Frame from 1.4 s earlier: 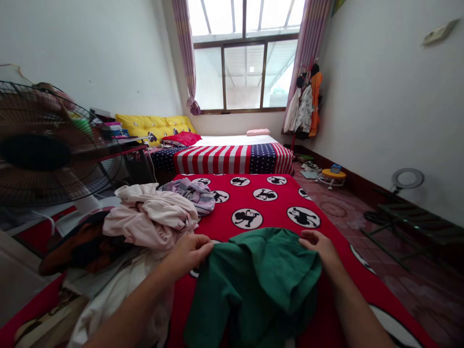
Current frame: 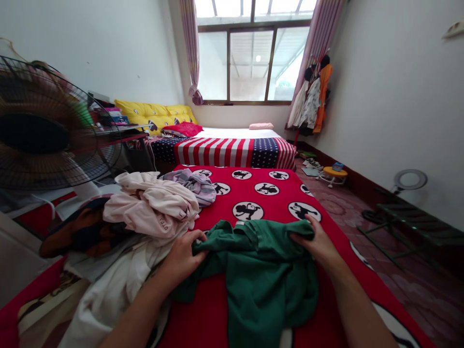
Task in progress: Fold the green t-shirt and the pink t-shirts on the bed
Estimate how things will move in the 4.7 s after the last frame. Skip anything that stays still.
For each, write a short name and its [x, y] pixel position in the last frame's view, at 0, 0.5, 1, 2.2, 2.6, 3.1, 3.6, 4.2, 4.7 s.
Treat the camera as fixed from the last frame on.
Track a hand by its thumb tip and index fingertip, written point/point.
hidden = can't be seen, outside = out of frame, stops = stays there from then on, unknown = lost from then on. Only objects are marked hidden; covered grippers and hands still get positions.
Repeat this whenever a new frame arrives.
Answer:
green t-shirt: [262, 271] [262, 271] [262, 272] [245, 237] [243, 238] [247, 241] [261, 246] [257, 258] [254, 253]
left hand: [206, 250]/[208, 247] [214, 254]/[220, 242] [217, 250]/[221, 241] [209, 257]/[235, 244] [219, 320]/[243, 280] [198, 257]/[203, 259] [226, 267]/[231, 254] [220, 249]/[220, 242] [250, 220]/[244, 208]
right hand: [291, 232]/[300, 216] [277, 239]/[280, 236] [278, 238]/[281, 235] [287, 262]/[274, 243] [271, 276]/[256, 267] [301, 268]/[299, 271] [329, 272]/[334, 273] [322, 287]/[315, 277] [269, 224]/[268, 223]

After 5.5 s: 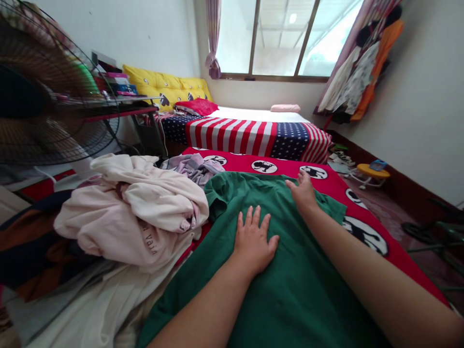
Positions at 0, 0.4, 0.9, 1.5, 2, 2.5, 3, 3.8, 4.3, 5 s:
green t-shirt: [274, 266] [273, 262] [267, 262] [261, 263] [261, 263] [261, 259] [261, 258] [258, 256] [257, 259] [262, 256]
pink printed t-shirt: [116, 229] [116, 229] [116, 229] [111, 227] [142, 223] [139, 210] stops
pale cream-pink t-shirt: [160, 191] [160, 191] [160, 191] [155, 188] [172, 164] [182, 179] stops

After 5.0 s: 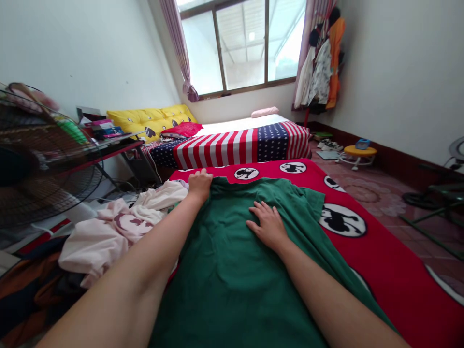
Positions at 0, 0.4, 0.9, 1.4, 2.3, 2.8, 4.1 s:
green t-shirt: [254, 261] [260, 259] [262, 254] [270, 246] [264, 246] [264, 252] [273, 257]
left hand: [210, 175]/[213, 176] [237, 203]/[234, 192] [242, 209]/[226, 197] stops

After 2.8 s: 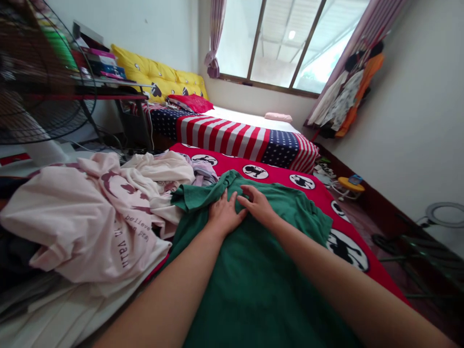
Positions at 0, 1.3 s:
right hand: [239, 197]/[240, 186] [322, 221]/[320, 208]

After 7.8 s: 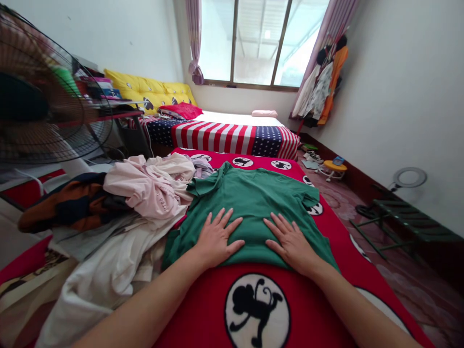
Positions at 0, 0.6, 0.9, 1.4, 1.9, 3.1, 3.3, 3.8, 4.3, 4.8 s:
green t-shirt: [252, 217] [249, 218] [249, 219] [253, 212] [250, 215] [267, 225] [267, 233] [266, 226] [264, 213] [263, 216]
left hand: [244, 242]/[244, 220] [194, 243]/[195, 228] [183, 240]/[176, 235] [186, 262]/[189, 256] [186, 245]/[187, 245] [248, 220]/[251, 227] [214, 212]/[226, 207] [239, 236]/[240, 240] [239, 245]/[240, 239] [238, 242]/[239, 239]
right hand: [267, 238]/[264, 219] [286, 237]/[287, 225] [250, 224]/[248, 216] [201, 188]/[203, 197] [235, 167]/[230, 167] [262, 167]/[260, 171] [261, 175]/[263, 172] [246, 182]/[247, 182] [231, 162]/[233, 162] [238, 167]/[237, 165]

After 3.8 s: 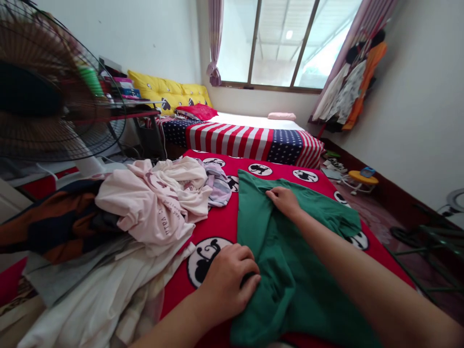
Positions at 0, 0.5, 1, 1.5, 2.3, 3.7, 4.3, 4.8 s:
green t-shirt: [294, 261] [288, 239] [288, 244] [292, 251] [295, 256] [290, 282] [280, 271] [276, 270]
left hand: [258, 275]/[259, 279] [257, 283]/[258, 275] [256, 280]/[258, 275] [256, 278]/[259, 276] [258, 278]/[259, 276] [227, 273]/[227, 269] outside outside
right hand: [266, 195]/[267, 195] [248, 169]/[250, 169] [255, 176]/[255, 173] [288, 180]/[290, 181] [288, 199]/[285, 199] outside [360, 241]/[362, 233] [337, 218]/[337, 215]

